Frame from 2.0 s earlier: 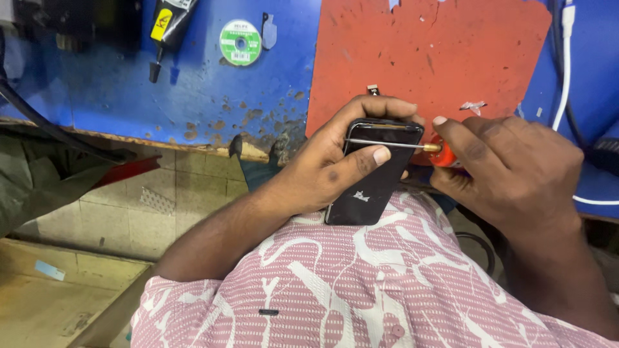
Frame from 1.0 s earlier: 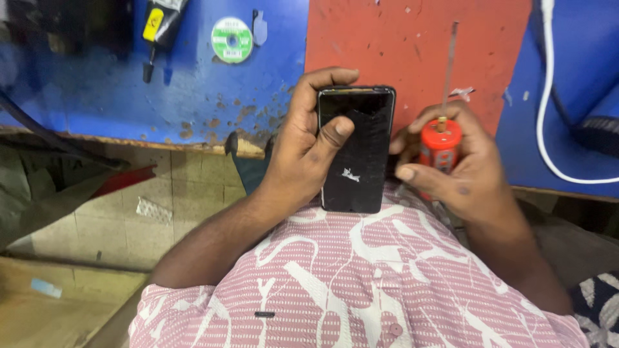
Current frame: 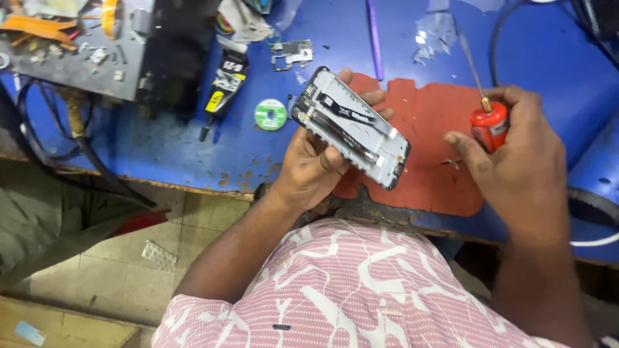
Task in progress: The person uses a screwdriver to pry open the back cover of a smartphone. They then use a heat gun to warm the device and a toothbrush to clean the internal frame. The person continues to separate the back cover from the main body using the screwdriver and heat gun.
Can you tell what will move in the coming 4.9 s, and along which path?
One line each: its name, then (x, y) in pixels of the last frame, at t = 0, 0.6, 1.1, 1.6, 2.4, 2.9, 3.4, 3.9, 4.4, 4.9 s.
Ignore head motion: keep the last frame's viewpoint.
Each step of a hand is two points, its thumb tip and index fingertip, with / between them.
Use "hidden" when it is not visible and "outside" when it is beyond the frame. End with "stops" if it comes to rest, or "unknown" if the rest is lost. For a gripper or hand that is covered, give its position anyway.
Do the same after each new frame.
red electric glue remover tool with metal rod: (490, 126) (531, 107) stops
black phone display panel: hidden hidden hidden (400, 138) (365, 97) (359, 119) (364, 139) (323, 124) (341, 131) (368, 135)
phone body frame with silver interior: (350, 128) (355, 128) (370, 133) (398, 126) (364, 95) (350, 108) (363, 137) (322, 122) (341, 129) (369, 133)
left hand: (336, 155)/(347, 76) (342, 168)/(350, 74) (336, 172)/(346, 70) (316, 98)/(347, 142) (323, 141)/(348, 103) (314, 141)/(358, 128) (322, 172)/(349, 141) (273, 145)/(330, 139) (286, 135)/(356, 144) (320, 137)/(384, 152)
right hand: (444, 141)/(488, 105) (374, 196)/(413, 129) (397, 191)/(451, 135) (460, 105)/(430, 122) (431, 115)/(447, 71) (414, 87)/(411, 84) (423, 28)/(430, 19) outside (513, 121)/(529, 77) (490, 130)/(486, 123)

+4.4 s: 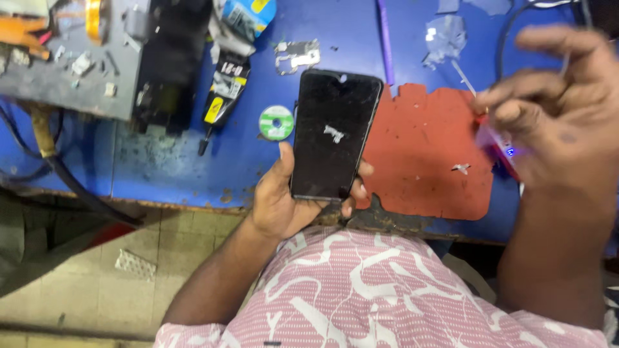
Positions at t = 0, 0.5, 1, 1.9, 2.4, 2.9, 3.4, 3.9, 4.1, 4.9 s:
black phone display panel: (335, 135) (363, 139) (370, 146) (370, 145) (369, 146) (370, 151) (391, 164) (398, 172) (398, 171) (388, 165)
phone body frame with silver interior: (335, 133) (362, 137) (368, 144) (368, 144) (367, 145) (368, 148) (382, 157) (386, 162) (386, 161) (388, 145)
clear plastic strip: hidden (471, 123) (451, 112) (437, 147) (435, 146) (433, 151) hidden hidden hidden hidden
left hand: (276, 143)/(351, 148) (312, 143)/(380, 156) (330, 158)/(386, 156) (331, 161)/(387, 151) (332, 164)/(388, 152) (332, 164)/(388, 153) (346, 173)/(389, 167) (360, 176)/(391, 177) (361, 172)/(387, 181) (349, 149)/(377, 167)
right hand: (516, 121)/(531, 73) (492, 132)/(486, 123) (464, 120)/(478, 115) (449, 130)/(462, 131) (446, 130)/(457, 129) (437, 128)/(450, 126) (442, 132)/(455, 122) (453, 148)/(445, 131) (469, 150)/(446, 134) (444, 137)/(428, 129)

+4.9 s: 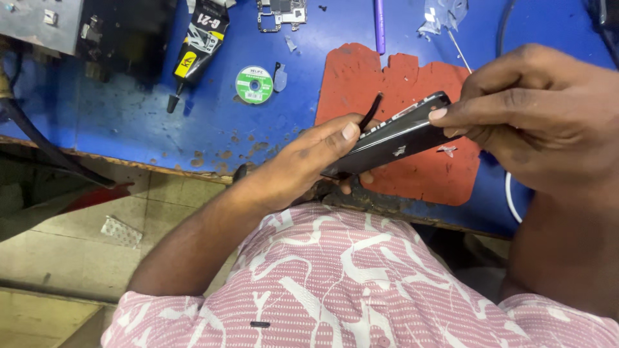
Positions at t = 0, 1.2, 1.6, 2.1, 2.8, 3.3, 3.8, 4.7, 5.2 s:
black phone display panel: (392, 147) (369, 129) (366, 125) (365, 126) (402, 119) (475, 85) (423, 94) (397, 110) (394, 107)
phone body frame with silver interior: (392, 126) (311, 128) (306, 126) (304, 124) (313, 121) (344, 107) (330, 104) stops
left hand: (351, 127)/(377, 149) (361, 185)/(343, 87) (355, 183)/(338, 92) (351, 183)/(334, 93) (333, 181)/(303, 81) (356, 130)/(328, 58) (364, 101)/(372, 67) (381, 122)/(373, 108) (390, 156)/(387, 142)
right hand: (456, 120)/(441, 110) (397, 169)/(399, 90) (393, 161)/(397, 84) (399, 157)/(401, 89) (416, 161)/(430, 85) (489, 167)/(445, 95) (419, 161)/(466, 80) (444, 107)/(464, 87) (406, 148)/(423, 144)

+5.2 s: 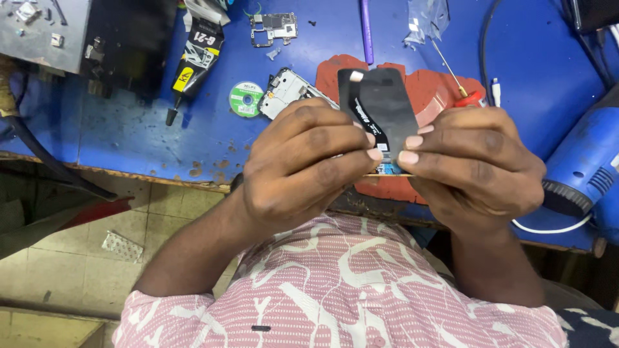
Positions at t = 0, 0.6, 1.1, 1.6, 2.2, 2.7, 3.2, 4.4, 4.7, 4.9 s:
red electric glue remover tool with metal rod: (471, 101) (471, 101) (471, 101) (471, 101) (471, 101) (484, 126) (529, 136) (508, 104) (477, 168) (433, 198)
black phone display panel: (379, 118) (387, 153) (375, 173) (383, 142) (384, 200) (363, 180) (301, 122) (341, 132) (348, 140) (354, 133)
left hand: (376, 166)/(373, 152) (378, 156)/(372, 140) (368, 142)/(373, 122) (353, 173)/(362, 142) (335, 223)/(363, 207) (339, 177)/(377, 147) (274, 145)/(291, 81) (337, 122)/(330, 80) (320, 111)/(313, 71) (340, 176)/(354, 153)
right hand: (392, 157)/(407, 154) (411, 151)/(422, 137) (412, 133)/(420, 128) (432, 108)/(433, 108) (408, 193)/(413, 179) (452, 140)/(481, 108) (501, 137)/(522, 114) (473, 122)/(510, 102) (446, 186)/(471, 140) (408, 224)/(417, 169)

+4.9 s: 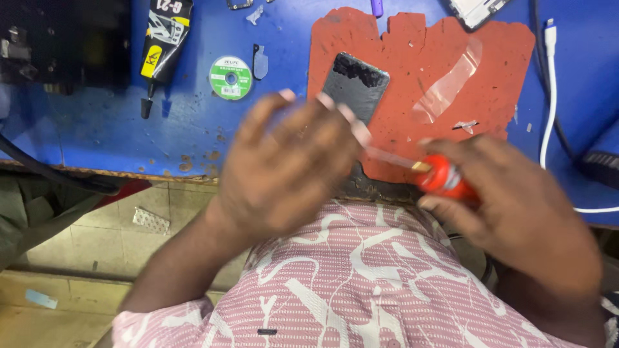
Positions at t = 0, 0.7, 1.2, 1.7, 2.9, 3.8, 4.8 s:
red electric glue remover tool with metal rod: (447, 180) (378, 216) (368, 224) (362, 230) (488, 150) (490, 144) (472, 124)
black phone display panel: (350, 102) (350, 102) (350, 102) (350, 102) (350, 102) (331, 119) (326, 161)
left hand: (336, 162)/(349, 134) (325, 199)/(319, 182) (290, 185)/(277, 191) (265, 194)/(253, 204) (291, 100)/(281, 70) (332, 113)/(336, 80) (284, 92)/(372, 102)
right hand: (423, 206)/(432, 144) (377, 241)/(354, 183) (361, 255)/(359, 205) (355, 257)/(349, 208) (446, 157)/(492, 116) (440, 153)/(481, 101) (465, 116)/(474, 100)

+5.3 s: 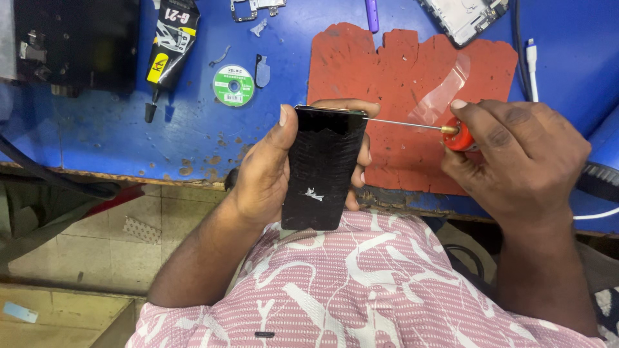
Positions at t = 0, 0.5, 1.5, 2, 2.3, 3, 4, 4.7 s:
red electric glue remover tool with metal rod: (459, 135) (456, 139) (450, 143) (458, 141) (452, 145) (446, 152) (446, 149) (440, 151)
right hand: (459, 128)/(462, 109) (454, 132)/(458, 111) (446, 137)/(451, 117) (453, 140)/(459, 117) (449, 140)/(453, 118) (444, 148)/(449, 124) (441, 151)/(447, 123) (433, 154)/(444, 125)

